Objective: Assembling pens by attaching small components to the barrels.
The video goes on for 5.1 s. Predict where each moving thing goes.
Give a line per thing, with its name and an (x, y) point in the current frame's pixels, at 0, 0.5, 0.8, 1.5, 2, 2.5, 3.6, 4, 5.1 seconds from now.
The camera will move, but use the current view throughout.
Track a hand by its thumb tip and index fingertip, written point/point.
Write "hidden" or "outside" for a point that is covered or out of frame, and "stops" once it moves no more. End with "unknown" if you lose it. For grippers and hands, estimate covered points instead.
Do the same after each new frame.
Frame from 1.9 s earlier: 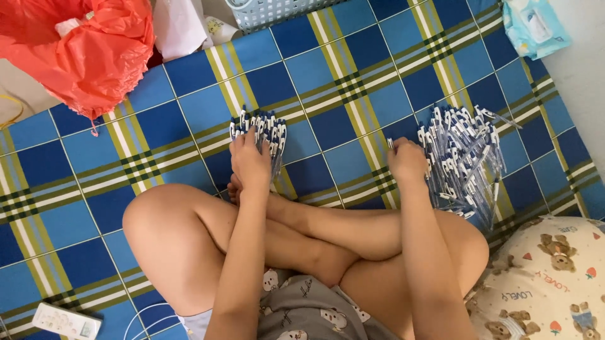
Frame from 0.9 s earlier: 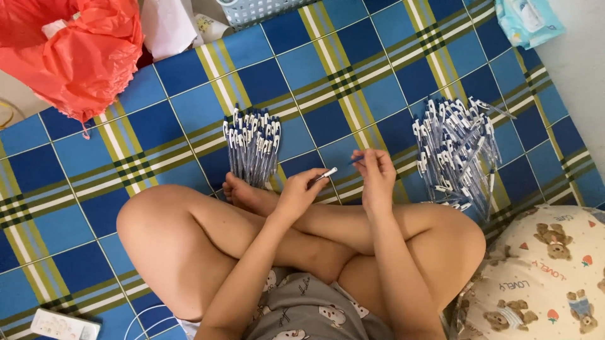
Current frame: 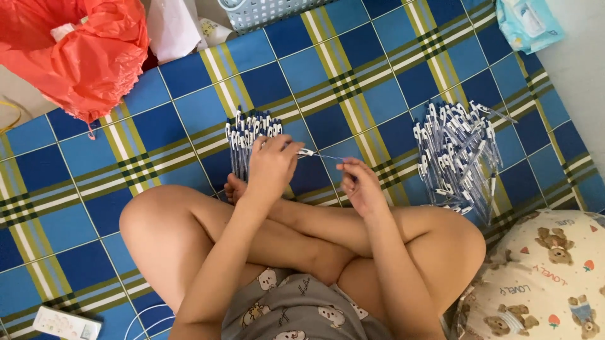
clear pen with white clip and blue top: (301, 151) (302, 160) (295, 157) (305, 167) (306, 172) (306, 173) (315, 177) (251, 141) hidden
clear pen with white clip and blue top: hidden hidden hidden hidden hidden hidden hidden (420, 159) (325, 177)
left hand: (296, 150)/(301, 148) (298, 163)/(303, 155) (299, 163)/(299, 150) (306, 174)/(307, 162) (305, 177)/(311, 167) (308, 178)/(312, 167) (315, 182)/(319, 173) (259, 146)/(250, 132) (327, 183)/(330, 167)
right hand: (345, 166)/(344, 161) (348, 160)/(344, 159) (361, 155)/(356, 159) (360, 153)/(353, 157) (349, 154)/(343, 160) (355, 157)/(341, 151) (326, 170)/(331, 184) (414, 157)/(423, 162) (337, 167)/(339, 169)

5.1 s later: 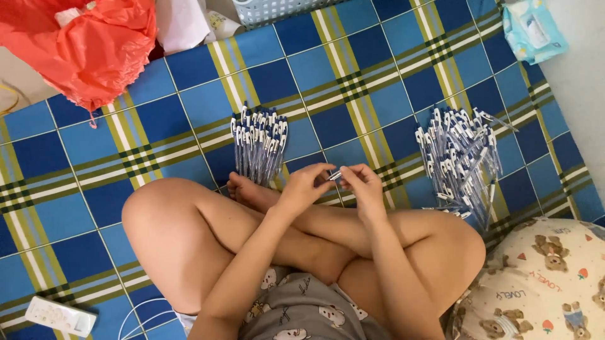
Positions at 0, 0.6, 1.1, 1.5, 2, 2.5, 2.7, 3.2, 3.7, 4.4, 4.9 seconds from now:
clear pen with white clip and blue top: (331, 178) (323, 174) (327, 167) (315, 154) (301, 157) (296, 156) (301, 163) (305, 169) (310, 173) (315, 177) (317, 179)
left hand: (333, 184)/(336, 168) (325, 179)/(328, 170) (320, 160)/(323, 163) (307, 149)/(312, 152) (302, 160)/(302, 154) (293, 160)/(297, 153) (297, 168)/(301, 157) (302, 174)/(309, 165) (310, 180)/(316, 169) (314, 183)/(320, 172) (312, 183)/(319, 174)
right hand: (343, 169)/(345, 171) (373, 154)/(366, 152) (337, 164)/(327, 161) (345, 165)/(342, 160) (352, 158)/(349, 161) (353, 157)/(351, 165) (359, 156)/(354, 164) (353, 156)/(346, 164) (354, 160)/(341, 155) (343, 160)/(335, 156) (331, 174)/(330, 179)

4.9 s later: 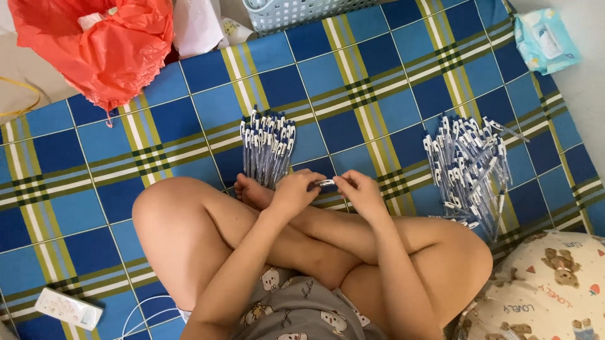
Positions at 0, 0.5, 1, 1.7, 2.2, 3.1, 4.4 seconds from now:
clear pen with white clip and blue top: (323, 183) (255, 139) (258, 138) hidden hidden hidden hidden
clear pen with white clip and blue top: hidden (429, 153) (424, 155) (329, 182) (332, 178) (329, 170) (306, 161)
left hand: (318, 187)/(326, 179) (261, 147)/(255, 133) (266, 145)/(257, 133) (336, 178)/(334, 174) (333, 184)/(333, 174) (323, 164)/(328, 165) (307, 160)/(307, 155)
right hand: (337, 179)/(336, 184) (421, 162)/(425, 160) (424, 165)/(428, 170) (331, 188)/(332, 188) (348, 166)/(343, 166) (342, 168)/(330, 168) (363, 160)/(357, 168)

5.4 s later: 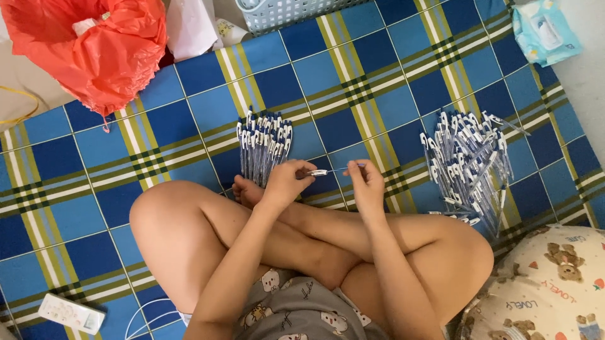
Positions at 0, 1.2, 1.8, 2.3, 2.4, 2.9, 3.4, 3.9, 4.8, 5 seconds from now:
clear pen with white clip and blue top: (313, 173) (319, 178) (326, 181) (261, 143) (261, 144) hidden hidden hidden hidden hidden
clear pen with white clip and blue top: hidden (428, 152) (428, 152) (427, 145) (421, 147) (346, 165) (328, 176) (326, 171) (328, 162) (319, 154)
left hand: (313, 178)/(316, 169) (319, 183)/(322, 173) (324, 186)/(328, 178) (266, 149)/(259, 141) (265, 148)/(257, 140) (329, 165)/(324, 157) (332, 178)/(335, 171) (332, 171)/(333, 167) (319, 155)/(323, 157) (313, 150)/(318, 150)
right hand: (352, 162)/(347, 165) (355, 160)/(346, 160) (336, 167)/(342, 196) (418, 150)/(428, 145) (417, 152)/(426, 147) (349, 166)/(350, 156) (337, 161)/(339, 164) (349, 154)/(346, 157) (340, 163)/(331, 162) (340, 167)/(337, 161)

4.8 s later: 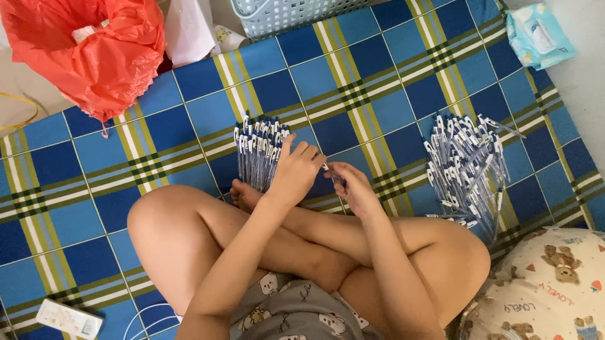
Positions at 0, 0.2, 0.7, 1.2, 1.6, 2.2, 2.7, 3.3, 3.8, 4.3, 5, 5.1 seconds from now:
clear pen with white clip and blue top: (323, 166) (314, 159) (296, 158) (299, 167) (306, 173) (309, 175) (321, 185) (316, 181) (323, 187) (268, 154) hidden hidden
clear pen with white clip and blue top: hidden hidden hidden hidden hidden hidden hidden hidden hidden hidden (363, 183) (345, 186)
left hand: (316, 159)/(319, 161) (309, 154)/(314, 155) (300, 160)/(301, 153) (300, 167)/(305, 160) (306, 176)/(311, 166) (311, 182)/(315, 170) (326, 191)/(328, 179) (318, 186)/(324, 177) (321, 191)/(327, 183) (276, 162)/(272, 149) (328, 178)/(326, 167) (341, 192)/(338, 177)
right hand: (336, 167)/(328, 166) (337, 171)/(334, 165) (354, 156)/(348, 161) (358, 156)/(354, 165) (355, 154)/(349, 166) (347, 164)/(335, 159) (354, 157)/(336, 159) (338, 168)/(339, 188) (335, 182)/(339, 186) (444, 194)/(444, 195) (381, 165)/(381, 166) (357, 171)/(358, 173)

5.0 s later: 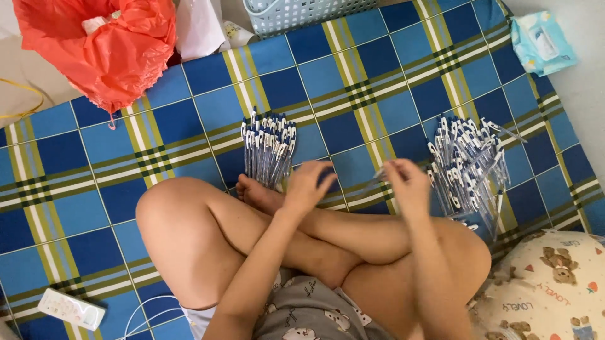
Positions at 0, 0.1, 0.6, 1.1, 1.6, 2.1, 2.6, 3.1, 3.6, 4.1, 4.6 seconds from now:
clear pen with white clip and blue top: (369, 181) (351, 183) (340, 184) (337, 172) (330, 161) (310, 158) (321, 172) (321, 175) (324, 178) (325, 181) (329, 183)
left hand: (334, 175)/(332, 165) (346, 190)/(344, 175) (341, 188)/(344, 180) (329, 167)/(334, 168) (322, 155)/(327, 156) (311, 161)/(312, 152) (318, 178)/(322, 169) (318, 179)/(323, 171) (323, 181)/(328, 174) (326, 184)/(330, 176) (325, 184)/(330, 178)
right hand: (387, 164)/(387, 165) (363, 169)/(363, 172) (377, 156)/(367, 160) (349, 166)/(338, 169) (348, 171)/(344, 169) (367, 161)/(359, 165) (371, 157)/(363, 164) (364, 158)/(359, 166) (364, 161)/(353, 162) (355, 163)/(348, 164) (338, 170)/(341, 196)

